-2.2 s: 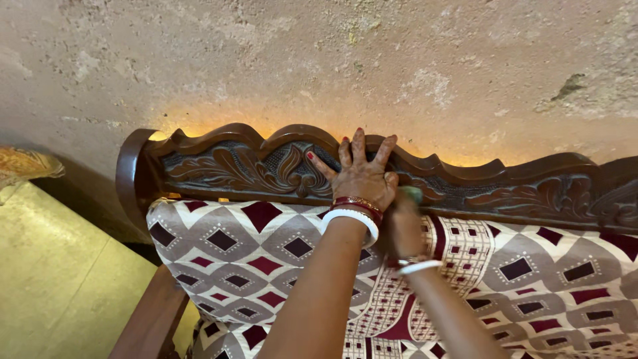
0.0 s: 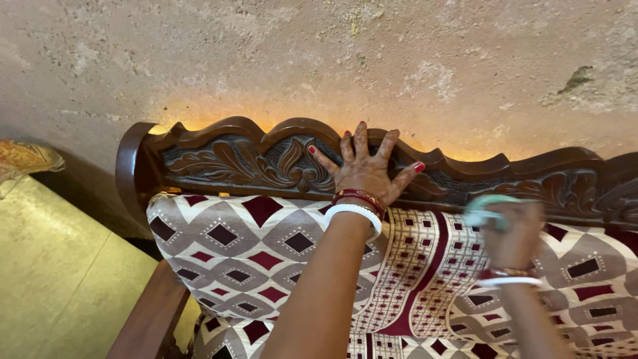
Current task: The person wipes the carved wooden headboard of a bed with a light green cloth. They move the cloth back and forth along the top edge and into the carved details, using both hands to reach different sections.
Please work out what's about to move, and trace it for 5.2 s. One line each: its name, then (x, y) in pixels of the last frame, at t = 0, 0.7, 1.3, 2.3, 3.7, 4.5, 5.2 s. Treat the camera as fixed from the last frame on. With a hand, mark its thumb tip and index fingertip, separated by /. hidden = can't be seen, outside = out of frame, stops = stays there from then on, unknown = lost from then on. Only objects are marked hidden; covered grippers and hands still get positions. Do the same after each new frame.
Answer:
light green cloth: (489, 208) (451, 207) (461, 205) (472, 171) (375, 139) (381, 144) (397, 152)
left hand: (421, 169)/(394, 130) (418, 168)/(394, 129) (421, 168)/(393, 129) (373, 192)/(390, 125) (346, 175)/(362, 145) (342, 180)/(357, 148) (340, 179)/(352, 148)
right hand: (488, 208)/(490, 201) (444, 209)/(448, 202) (461, 209)/(463, 205) (466, 182)/(472, 171) (383, 159)/(372, 144) (381, 158)/(373, 140) (414, 167)/(405, 144)

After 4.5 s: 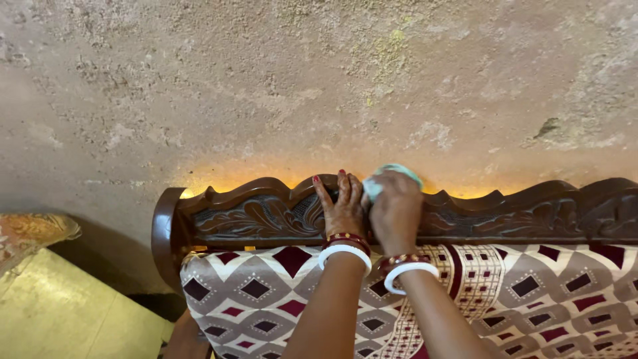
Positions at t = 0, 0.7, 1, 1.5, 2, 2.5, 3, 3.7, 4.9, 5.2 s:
light green cloth: (391, 178) (404, 183) (396, 182) (397, 176) (400, 179) (457, 193) (360, 177) (363, 178) (361, 170) (360, 167)
left hand: (356, 211)/(366, 181) (354, 210)/(362, 181) (355, 207)/(361, 180) (353, 206)/(361, 177) (354, 207)/(360, 179) (363, 227)/(362, 177) (355, 211)/(354, 174) (342, 218)/(340, 166) (338, 213)/(337, 146) (295, 222)/(299, 168)
right hand: (392, 191)/(384, 175) (420, 195)/(409, 176) (416, 189)/(405, 174) (413, 182)/(402, 170) (410, 185)/(401, 170) (465, 203)/(454, 183) (367, 176)/(359, 172) (373, 180)/(376, 183) (351, 161)/(352, 158) (349, 175)/(355, 161)

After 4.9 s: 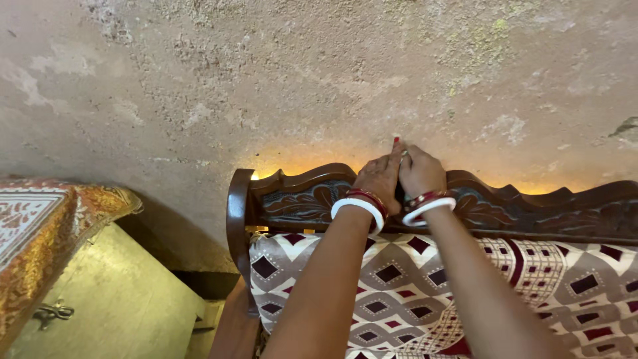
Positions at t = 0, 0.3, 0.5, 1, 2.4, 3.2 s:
light green cloth: (420, 165) (422, 162) (384, 159) (409, 172) (408, 175) (394, 179)
left hand: (392, 206)/(396, 141) (348, 212)/(356, 160) (346, 204)/(356, 156) stops
right hand: (406, 156)/(406, 153) (410, 169)/(416, 157) (391, 159)/(395, 161) (416, 168)/(404, 157) (401, 177)/(405, 157) (402, 156)/(400, 152)

